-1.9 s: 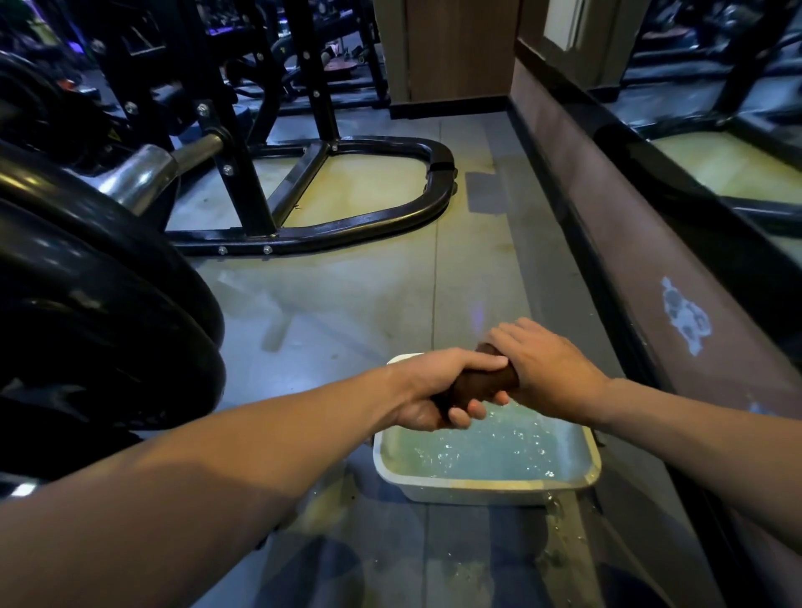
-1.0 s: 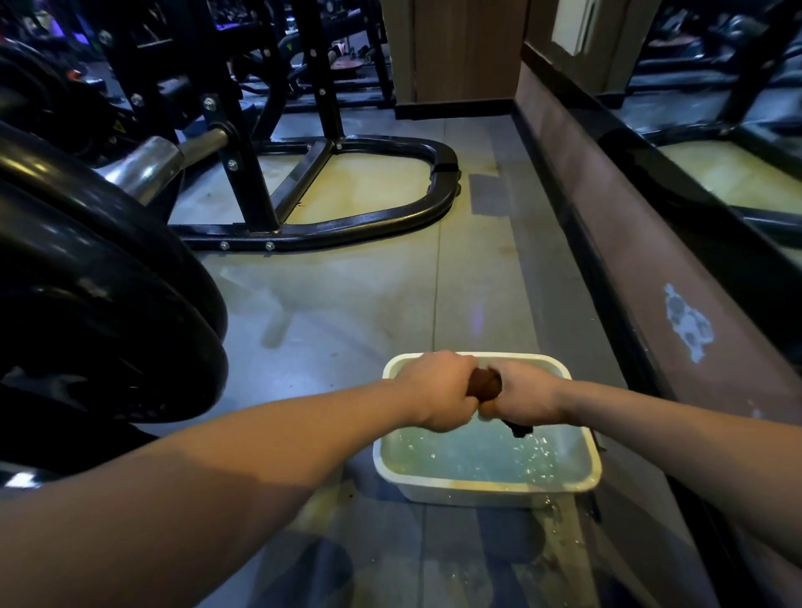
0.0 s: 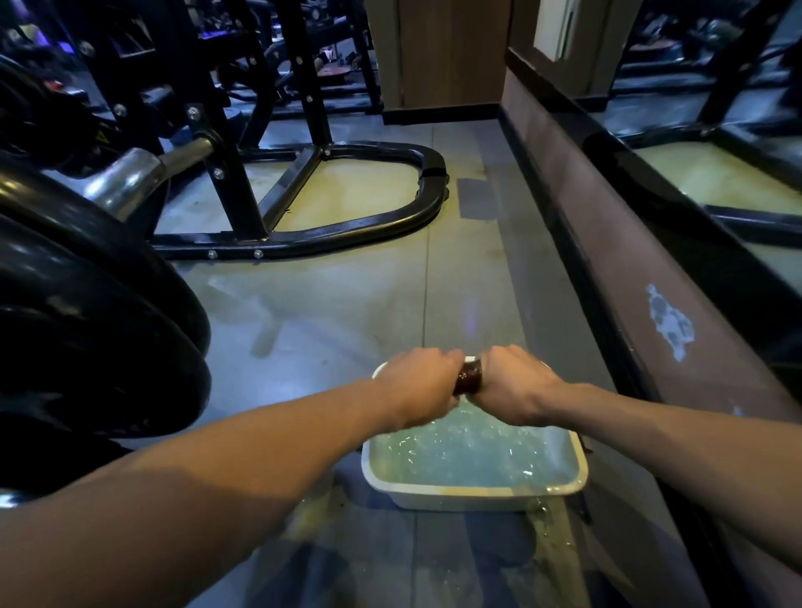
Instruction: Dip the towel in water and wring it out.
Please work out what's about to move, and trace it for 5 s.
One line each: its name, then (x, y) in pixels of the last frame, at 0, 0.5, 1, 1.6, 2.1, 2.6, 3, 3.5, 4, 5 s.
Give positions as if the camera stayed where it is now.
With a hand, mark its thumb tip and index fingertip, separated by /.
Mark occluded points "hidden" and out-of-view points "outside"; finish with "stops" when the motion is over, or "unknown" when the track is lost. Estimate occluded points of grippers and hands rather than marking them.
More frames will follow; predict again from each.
brown towel: (469, 377) (462, 377) (459, 360) (466, 365) (473, 381) (474, 368) (466, 352) (463, 367) (471, 368) (476, 363)
left hand: (454, 386)/(452, 368) (455, 377)/(457, 356) (452, 371)/(441, 364) (488, 402)/(481, 399) (452, 376)/(457, 358) (455, 367)/(465, 346) (460, 364)/(453, 364) (499, 364)/(503, 384) (444, 360)/(456, 349) (447, 371)/(449, 359)
right hand: (478, 389)/(488, 397) (452, 415)/(448, 405) (456, 379)/(466, 331) (469, 367)/(462, 347) (471, 411)/(475, 413) (469, 396)/(478, 400) (472, 384)/(466, 317) (469, 355)/(462, 333) (481, 381)/(491, 391) (457, 380)/(481, 350)

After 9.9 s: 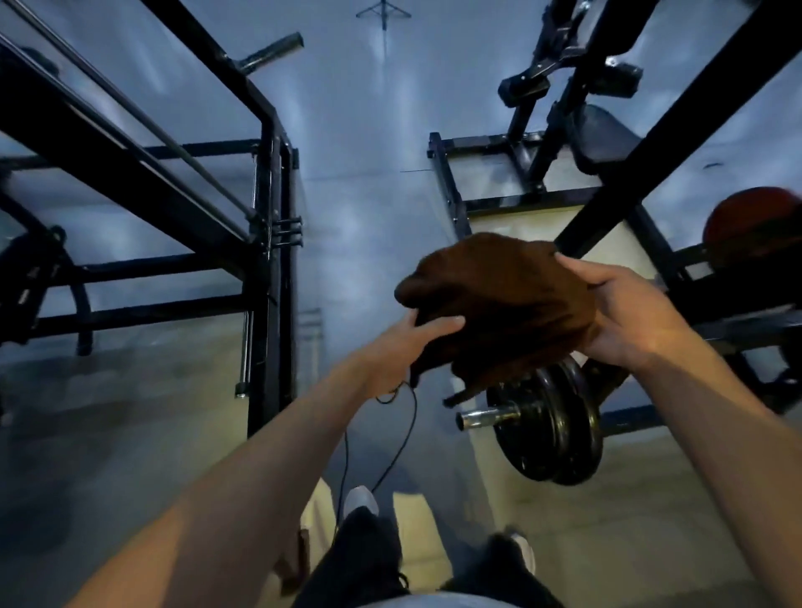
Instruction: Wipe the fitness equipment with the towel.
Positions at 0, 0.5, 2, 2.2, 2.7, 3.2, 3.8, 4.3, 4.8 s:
brown towel: (501, 307) (478, 231) (444, 90) (453, 79) (489, 59) (523, 25) (519, 37) (529, 35) (548, 35)
left hand: (458, 322)/(460, 317) (403, 218)/(419, 225) (403, 74)/(406, 76) (412, 66)/(413, 71) (455, 36)/(455, 42) (505, 1)/(503, 13) (529, 33)/(525, 45) (532, 23)/(538, 26) (563, 24)/(552, 47)
right hand: (559, 262)/(526, 262) (531, 175)/(512, 183) (503, 82)/(489, 73) (505, 72)/(499, 69) (531, 73)/(528, 70) (575, 15)/(568, 16) (512, 35)/(517, 31) (547, 36)/(552, 41) (541, 30)/(555, 31)

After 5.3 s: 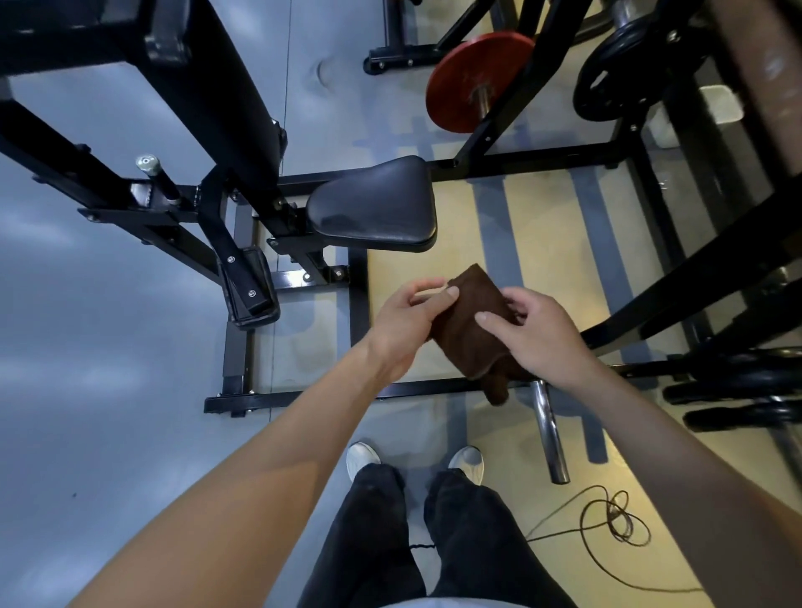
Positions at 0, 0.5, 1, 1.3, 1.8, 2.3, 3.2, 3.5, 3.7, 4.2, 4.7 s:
brown towel: (475, 328) (476, 349) (476, 377) (501, 396) (516, 372) (526, 349) (515, 367) (529, 363) (506, 368) (503, 370) (499, 370)
left hand: (454, 289)/(447, 287) (471, 326)/(472, 333) (480, 359)/(482, 363) (506, 383)/(505, 387) (522, 357)/(524, 372) (527, 338)/(531, 344) (518, 342)/(523, 346) (512, 345)/(513, 343) (512, 349)/(515, 350) (524, 347)/(531, 357) (527, 341)/(532, 356)
right hand: (479, 312)/(479, 301) (479, 326)/(469, 331) (486, 362)/(480, 356) (513, 386)/(509, 376) (517, 371)/(519, 361) (520, 353)/(531, 351) (511, 384)/(516, 367) (528, 379)/(535, 364) (509, 393)/(508, 373) (507, 391)/(507, 371) (501, 380)/(503, 366)

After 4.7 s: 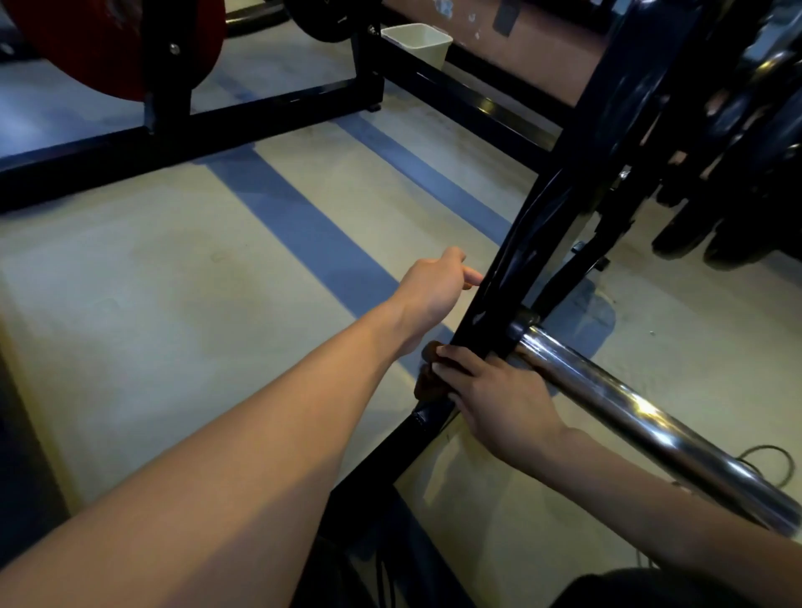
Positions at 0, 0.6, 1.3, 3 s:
brown towel: (432, 374) (469, 321) (447, 384) (425, 419)
left hand: (455, 252)/(484, 283) (458, 261)/(484, 285) (459, 262)/(482, 284) (395, 444)/(400, 446)
right hand: (451, 392)/(435, 360) (488, 350)/(485, 315) (461, 401)/(442, 378) (454, 438)/(427, 409)

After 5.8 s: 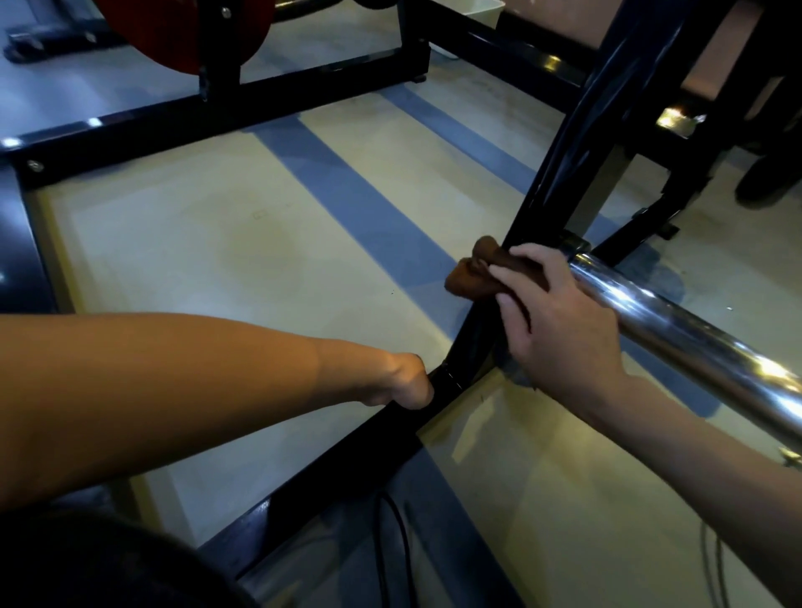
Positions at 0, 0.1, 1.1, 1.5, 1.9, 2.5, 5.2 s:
brown towel: (486, 272) (483, 282) (482, 269) (447, 335) (440, 363) (437, 355) (459, 286)
right hand: (502, 298)/(498, 268) (496, 317)/(498, 276) (503, 300)/(497, 267) (481, 358)/(456, 325) (474, 393)/(433, 353) (475, 379)/(435, 342) (487, 320)/(473, 285)

